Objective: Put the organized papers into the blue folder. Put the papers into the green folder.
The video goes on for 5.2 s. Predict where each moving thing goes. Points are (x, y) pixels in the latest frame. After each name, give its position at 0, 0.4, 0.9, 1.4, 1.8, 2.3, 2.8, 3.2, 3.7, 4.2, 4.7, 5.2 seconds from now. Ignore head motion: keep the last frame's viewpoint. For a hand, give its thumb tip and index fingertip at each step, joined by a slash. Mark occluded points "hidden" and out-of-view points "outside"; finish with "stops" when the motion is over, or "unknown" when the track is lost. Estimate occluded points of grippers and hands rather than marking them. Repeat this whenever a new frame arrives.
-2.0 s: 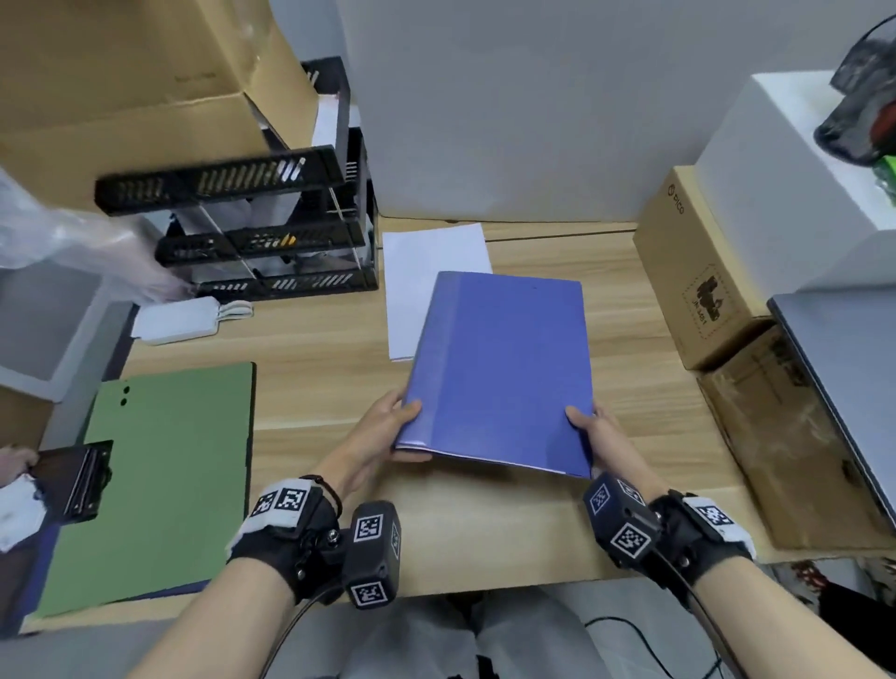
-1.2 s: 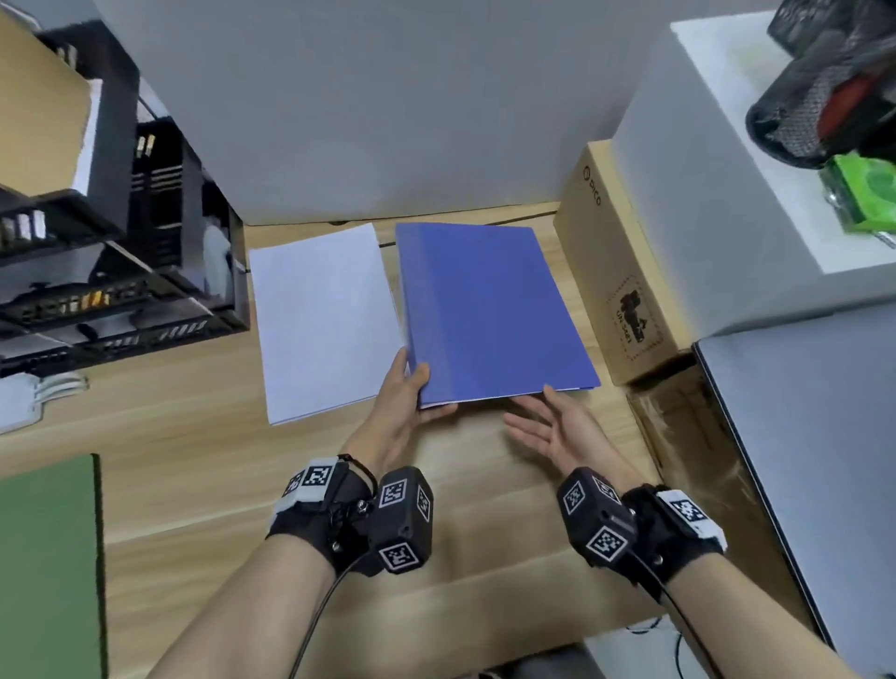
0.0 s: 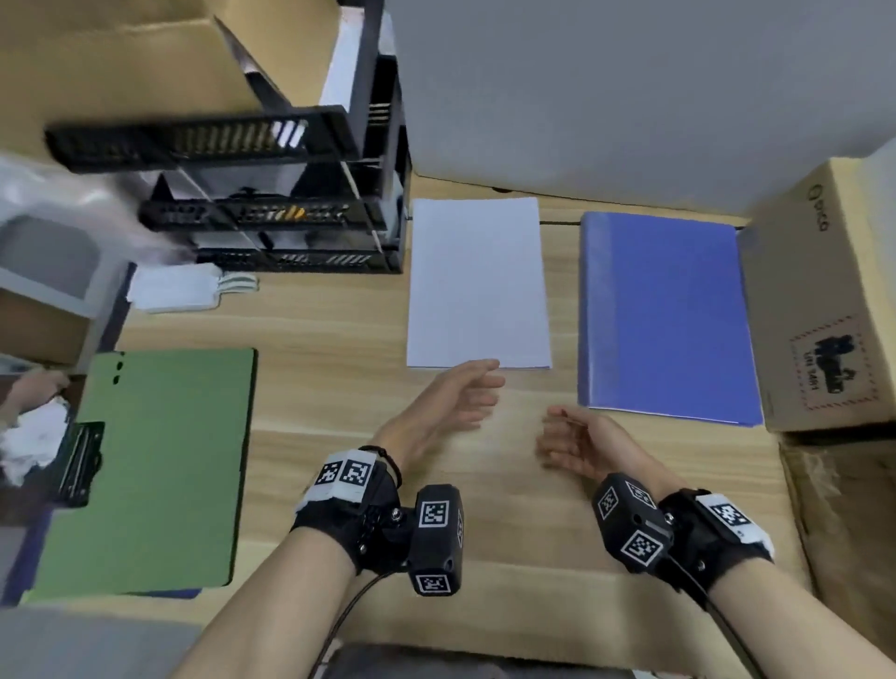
green clip folder: (154, 469) (154, 469) (221, 445) (236, 468) (351, 446) (485, 485) (503, 527) (450, 517) (420, 507) (419, 496) (417, 494) (421, 510)
left hand: (496, 363)/(507, 366) (202, 418)/(221, 402) (89, 508)/(85, 482) (104, 505)/(111, 506) (254, 447)/(242, 418) (556, 508)/(492, 392) (440, 531)/(465, 431) (322, 512)/(357, 436) (248, 488)/(265, 449) (292, 468)/(287, 399) (328, 451)/(336, 408) (339, 407)/(350, 405)
right hand: (559, 411)/(553, 416) (332, 443)/(324, 449) (255, 467)/(234, 469) (260, 443)/(232, 470) (392, 427)/(358, 441) (544, 469)/(515, 490) (597, 523)/(592, 537) (586, 510)/(567, 503) (574, 505)/(571, 508) (559, 503)/(552, 484) (530, 503)/(571, 478) (545, 470)/(540, 456)

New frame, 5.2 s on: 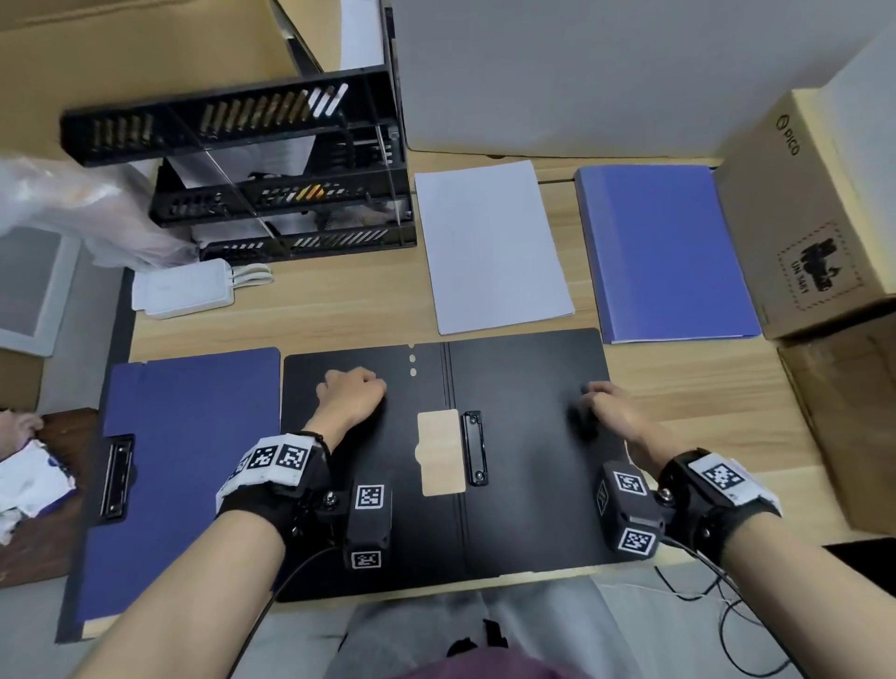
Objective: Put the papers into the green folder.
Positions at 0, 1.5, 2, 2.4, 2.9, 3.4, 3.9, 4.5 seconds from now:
stack of white papers: (491, 246) (496, 238) (512, 261) (498, 246) (487, 339) (540, 364) (561, 433) (577, 442)
left hand: (374, 387)/(380, 386) (439, 300)/(438, 293) (477, 290)/(474, 275) (442, 312)/(436, 278) (411, 357)/(421, 336) (468, 336)/(476, 320) (478, 423)/(471, 408) (489, 444)/(460, 440)
right hand: (579, 409)/(570, 399) (559, 291)/(546, 272) (572, 343)/(562, 333) (558, 287)/(548, 275) (541, 349)/(531, 338) (580, 365)/(573, 352) (606, 417)/(594, 410) (609, 426)/(595, 416)

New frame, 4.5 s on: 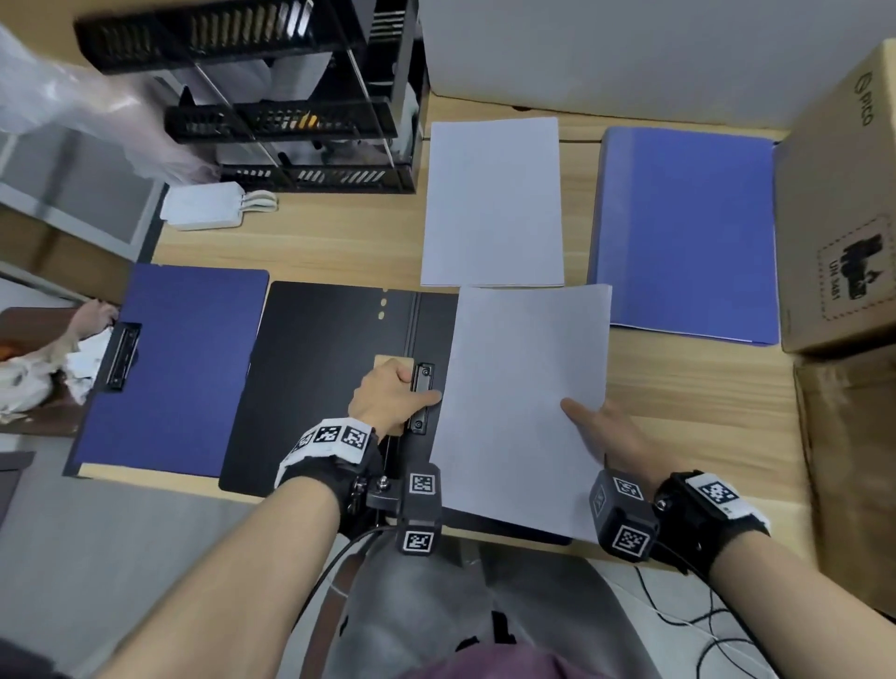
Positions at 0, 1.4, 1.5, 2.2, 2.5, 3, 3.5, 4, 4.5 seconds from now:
green clip folder: (403, 406) (403, 406) (403, 406) (403, 406) (403, 406) (403, 406) (369, 398) (312, 410) (289, 412)
stack of white papers: (524, 409) (493, 400) (494, 400) (495, 403) (496, 404) (485, 392) stops
left hand: (436, 393)/(412, 384) (416, 388)/(408, 388) (417, 388)/(410, 387) (429, 391)/(410, 390) (435, 393)/(413, 385) (431, 378)/(427, 328) (265, 372)/(272, 352) (236, 381)/(240, 369) (238, 301)/(309, 321)
right hand: (564, 400)/(555, 388) (536, 391)/(526, 388) (537, 389)/(525, 386) (534, 394)/(524, 382) (547, 390)/(555, 375) (565, 391)/(570, 368) (431, 365)/(438, 344) (397, 377)/(404, 372) (355, 332)/(349, 341)

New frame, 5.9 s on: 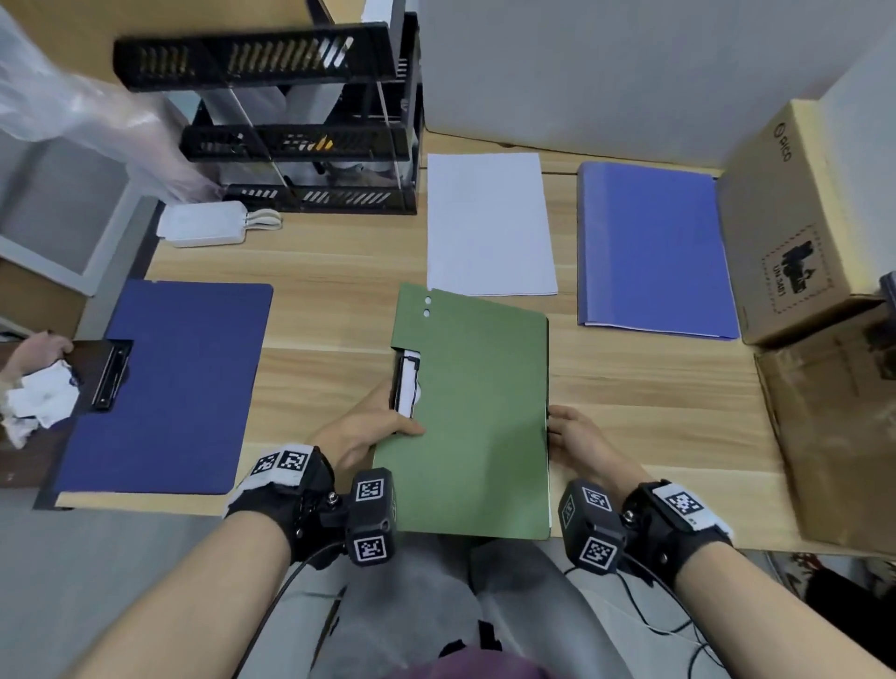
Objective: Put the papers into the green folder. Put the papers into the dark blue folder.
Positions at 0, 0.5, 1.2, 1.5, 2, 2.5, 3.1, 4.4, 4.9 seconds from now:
green clip folder: (473, 413) (491, 294) (606, 233) (633, 255) (648, 255) (649, 254) (657, 248) stops
dark blue clip folder: (171, 386) (171, 386) (171, 386) (171, 386) (171, 386) (171, 386) (171, 386) (235, 389) (359, 405)
stack of white papers: (409, 385) (422, 261) (545, 209) (584, 228) (596, 235) (598, 233) (598, 233) hidden hidden
left hand: (422, 432)/(418, 404) (429, 302)/(427, 277) (558, 253)/(556, 223) (604, 254)/(595, 228) (593, 278)/(588, 249) (591, 284)/(593, 255) (356, 316)/(368, 303) (146, 427)/(141, 420) (274, 432)/(266, 437)
right hand: (542, 429)/(534, 416) (541, 394)/(534, 387) (677, 312)/(679, 317) (668, 329)/(648, 337) (681, 325)/(663, 335) (659, 330)/(647, 334) (460, 360)/(449, 365) (285, 374)/(280, 366) (405, 373)/(386, 379)

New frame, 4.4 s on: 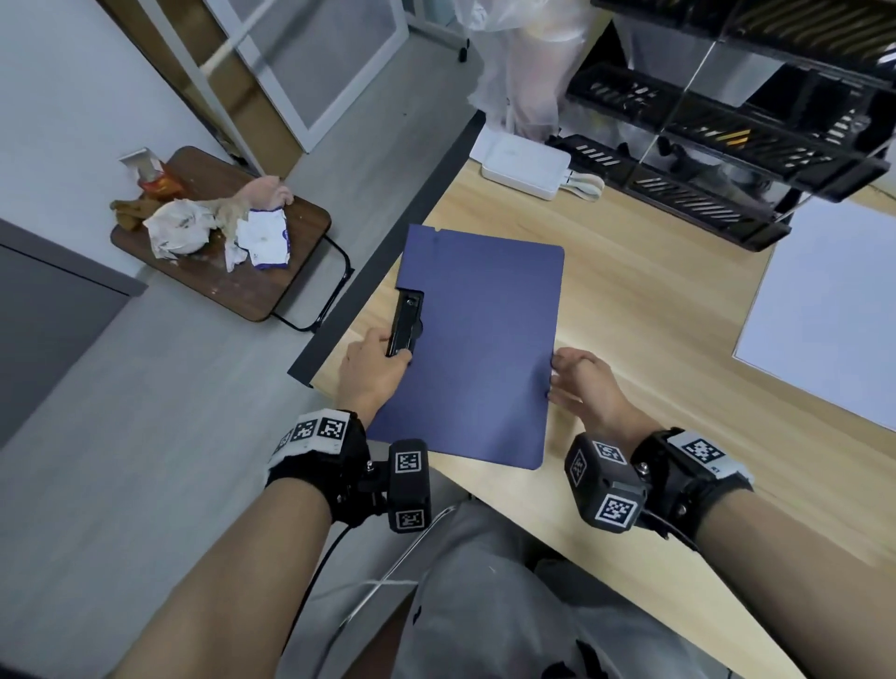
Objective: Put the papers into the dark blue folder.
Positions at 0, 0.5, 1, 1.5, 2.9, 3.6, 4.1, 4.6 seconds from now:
dark blue clip folder: (476, 344) (592, 427) (777, 468) (865, 497) (667, 481) (656, 479) stops
left hand: (406, 352)/(396, 339) (521, 421)/(520, 427) outside/(816, 423) outside (570, 376)/(552, 317) (615, 363)/(620, 368) (733, 321)/(738, 319) (768, 309)/(761, 294)
right hand: (556, 369)/(551, 357) (698, 443)/(668, 435) outside outside (875, 600)/(892, 567) (830, 541)/(815, 515) outside/(889, 410) outside

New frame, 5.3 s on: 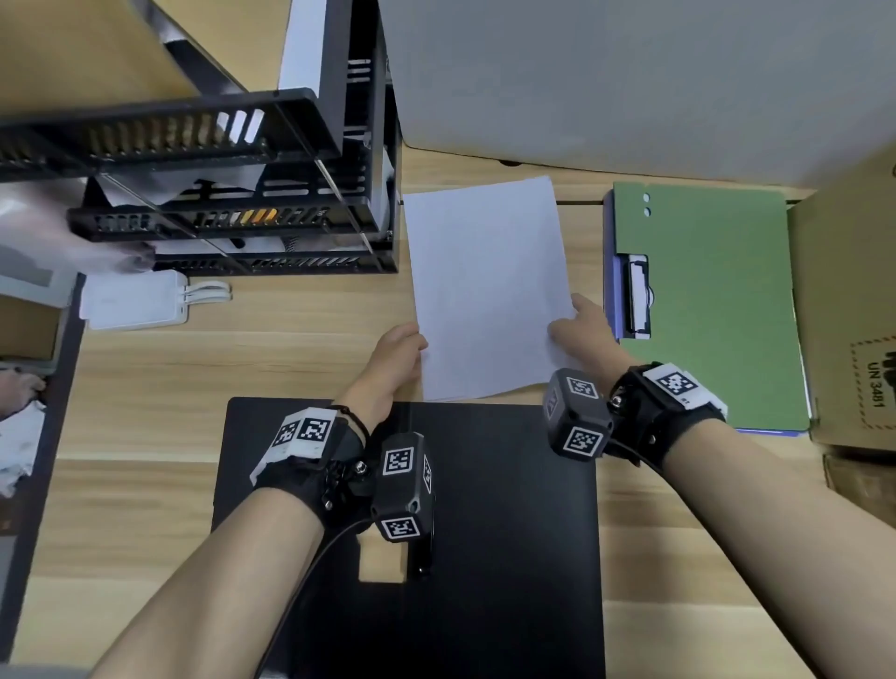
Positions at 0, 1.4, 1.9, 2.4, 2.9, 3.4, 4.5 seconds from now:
stack of white papers: (491, 288) (467, 429) (521, 523) (533, 550) (534, 543) (518, 540) (518, 541)
left hand: (421, 345)/(438, 333) (347, 455)/(382, 436) (390, 502)/(403, 485) (445, 536)/(419, 505) (434, 528)/(414, 488) (434, 537)/(433, 530) (441, 529)/(419, 502)
right hand: (556, 327)/(544, 306) (537, 484)/(524, 455) (584, 536)/(568, 519) (591, 559)/(574, 545) (589, 549)/(572, 532) (576, 536)/(553, 520) (572, 538)/(553, 543)

